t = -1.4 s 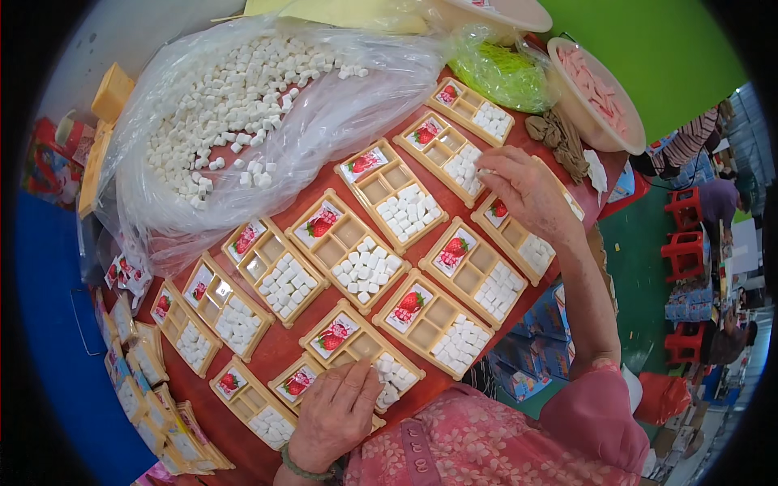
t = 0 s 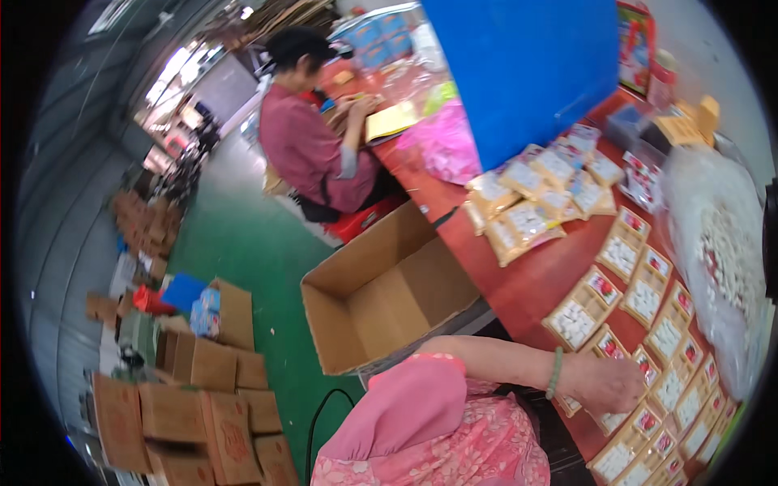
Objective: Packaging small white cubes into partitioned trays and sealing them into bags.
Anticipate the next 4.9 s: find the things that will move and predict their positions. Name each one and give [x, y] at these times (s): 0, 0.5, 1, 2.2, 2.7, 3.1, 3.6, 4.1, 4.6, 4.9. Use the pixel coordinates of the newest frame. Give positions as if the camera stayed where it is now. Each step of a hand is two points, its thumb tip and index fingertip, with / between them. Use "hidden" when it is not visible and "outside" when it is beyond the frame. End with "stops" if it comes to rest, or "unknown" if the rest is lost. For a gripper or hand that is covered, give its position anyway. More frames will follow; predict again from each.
clear plastic tray lids: [626, 122] [626, 122] [626, 122] [626, 122] [626, 122] [626, 122] [626, 122] [633, 117] [631, 90] [679, 281]
left hand: [614, 408]/[615, 400] [603, 407]/[604, 396] [550, 350]/[550, 345] [568, 295]/[594, 272] [605, 202]/[616, 172] [631, 154]/[614, 142] [633, 153]/[615, 148] [643, 141]/[633, 108] [620, 91]/[617, 99] [666, 269]/[692, 253]

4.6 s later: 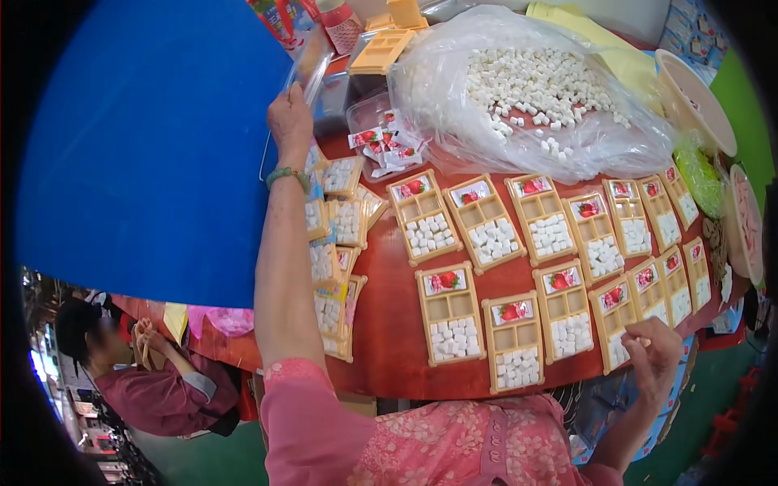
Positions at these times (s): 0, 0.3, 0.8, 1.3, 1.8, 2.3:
clear plastic tray lids: [309, 68] [513, 206] [563, 328] [521, 364] [572, 357] [607, 370]
left hand: [295, 85]/[301, 93] [488, 226]/[502, 182] [545, 406]/[536, 309] [563, 399]/[572, 332] [581, 342]/[614, 330] [627, 392]/[623, 335]
right hand: [625, 346]/[630, 330] [580, 340]/[578, 280] [566, 398]/[566, 393] [647, 349]/[647, 334] [716, 273]/[717, 274] [591, 436]/[603, 412]

